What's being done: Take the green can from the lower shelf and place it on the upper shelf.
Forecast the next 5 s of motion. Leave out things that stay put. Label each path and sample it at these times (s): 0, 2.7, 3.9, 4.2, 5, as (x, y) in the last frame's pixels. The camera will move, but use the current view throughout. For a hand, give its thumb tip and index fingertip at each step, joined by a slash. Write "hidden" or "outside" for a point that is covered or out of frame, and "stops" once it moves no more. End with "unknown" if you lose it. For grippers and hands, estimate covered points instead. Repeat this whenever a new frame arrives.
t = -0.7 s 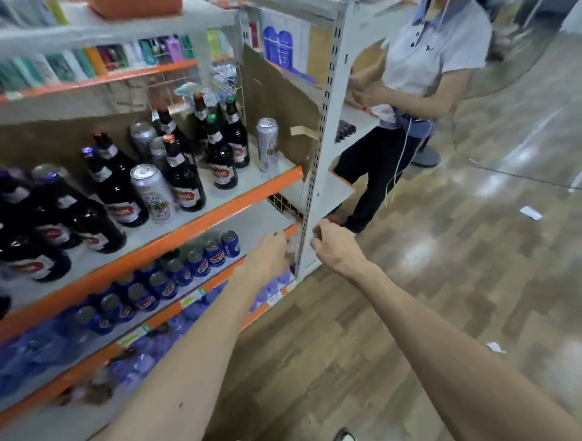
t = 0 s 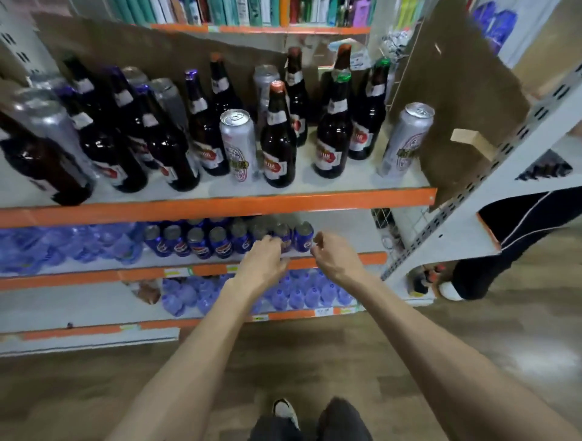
green soda can: hidden (287, 232) outside outside outside
green soda can: hidden (306, 224) outside outside outside
left hand: (285, 256)/(281, 250) (296, 235)/(291, 224) outside unknown
right hand: (316, 245)/(316, 248) (312, 235)/(312, 208) outside outside outside

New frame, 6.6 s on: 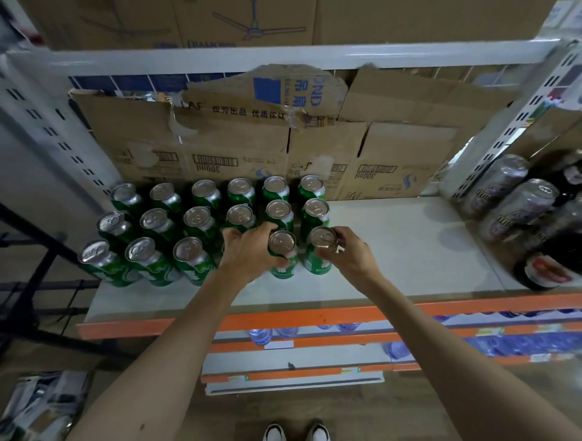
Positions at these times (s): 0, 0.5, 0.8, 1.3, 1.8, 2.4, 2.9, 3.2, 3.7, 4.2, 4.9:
green soda can: (283, 255) (283, 256) (282, 253) (279, 254) (281, 255) (280, 257) (280, 255) (279, 256) (279, 256) (277, 257) (339, 302)
green soda can: (319, 251) (321, 251) (320, 251) (320, 253) (321, 252) (322, 253) (321, 253) (321, 254) (320, 254) (320, 255) (371, 287)
left hand: (291, 260)/(279, 230) (290, 255)/(286, 238) (291, 249)/(284, 237) (286, 253)/(281, 240) (288, 257)/(282, 235) (290, 259)/(282, 233) (284, 257)/(280, 232) (284, 257)/(279, 231) (285, 258)/(278, 235) (288, 263)/(272, 239) outside
right hand: (317, 252)/(329, 234) (318, 243)/(327, 231) (318, 243)/(328, 231) (319, 244)/(328, 234) (320, 244)/(330, 233) (319, 245)/(330, 233) (318, 245)/(329, 235) (321, 246)/(329, 233) (319, 246)/(329, 234) (325, 242)/(343, 226) outside

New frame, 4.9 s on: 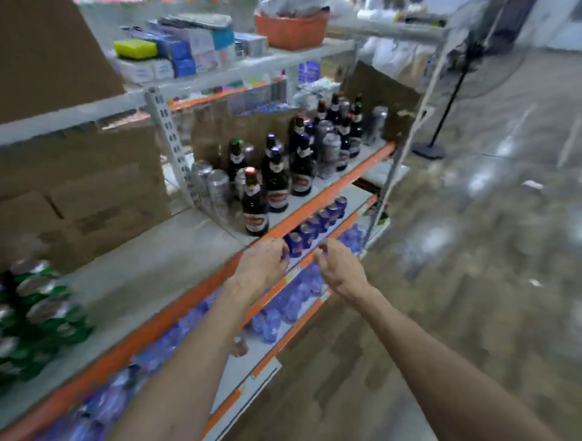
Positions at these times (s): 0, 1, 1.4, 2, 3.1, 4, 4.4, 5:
green soda can: hidden hidden hidden hidden (299, 210) (289, 210) (314, 208) (366, 204)
green soda can: hidden hidden hidden hidden (310, 204) (298, 203) (323, 199) (376, 191)
left hand: (285, 261)/(283, 254) (406, 200)/(398, 200) (387, 186)/(381, 188) (363, 199)/(358, 202) (301, 205)/(295, 205) (292, 204)/(284, 202) unknown
right hand: (317, 252)/(322, 252) (431, 192)/(433, 195) (398, 176)/(399, 179) (366, 192)/(367, 193) (311, 200)/(309, 197) (297, 205)/(292, 197) unknown

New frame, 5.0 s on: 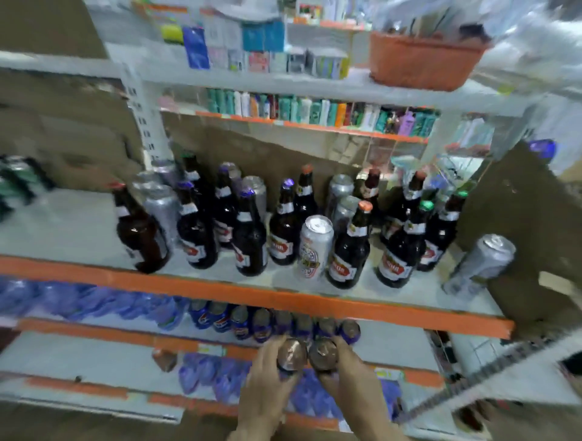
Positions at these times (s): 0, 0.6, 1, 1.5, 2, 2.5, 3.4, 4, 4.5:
green soda can: (292, 357) (94, 344) outside outside outside outside (43, 172) stops
green soda can: (323, 356) (209, 307) outside outside outside (9, 164) (54, 181) (25, 180) (1, 183)
left hand: (299, 370)/(287, 335) (108, 335)/(89, 265) outside outside outside outside (43, 172)/(42, 158) outside outside
right hand: (313, 377)/(324, 342) (176, 291)/(249, 264) outside/(6, 280) outside outside outside/(24, 156) (46, 179)/(67, 173) (15, 177)/(39, 172) outside/(17, 173)

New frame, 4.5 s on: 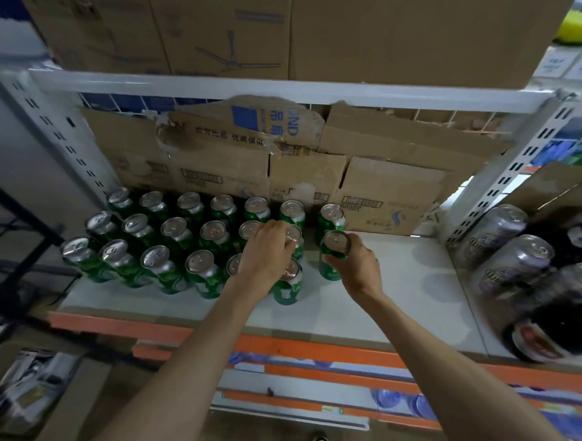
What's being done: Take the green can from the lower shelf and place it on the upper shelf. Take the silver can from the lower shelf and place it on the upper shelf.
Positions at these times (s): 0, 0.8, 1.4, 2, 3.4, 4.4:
green soda can: (334, 256) (317, 259) (325, 255) (325, 251) hidden hidden
left hand: (296, 241)/(290, 227) (285, 232)/(276, 204) (282, 230)/(271, 211) (283, 226)/(271, 209) outside outside
right hand: (325, 255)/(342, 240) (316, 262)/(330, 243) (322, 258)/(335, 235) (316, 253)/(338, 238) outside outside

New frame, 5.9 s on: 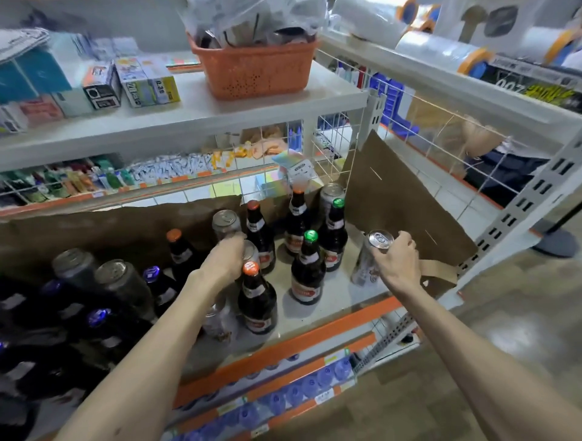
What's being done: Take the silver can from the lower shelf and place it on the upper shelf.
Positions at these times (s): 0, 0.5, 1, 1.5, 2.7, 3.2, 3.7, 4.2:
tall silver beer can: (248, 257) (247, 248) (238, 196) outside outside outside outside outside
tall silver beer can: (371, 258) (368, 254) (353, 168) (83, 192) outside outside outside outside
left hand: (242, 256)/(243, 243) (252, 255)/(242, 236) (247, 186)/(228, 144) outside outside outside outside outside
right hand: (370, 243)/(400, 236) (362, 236)/(382, 233) (336, 135)/(372, 129) outside/(67, 133) outside outside outside outside

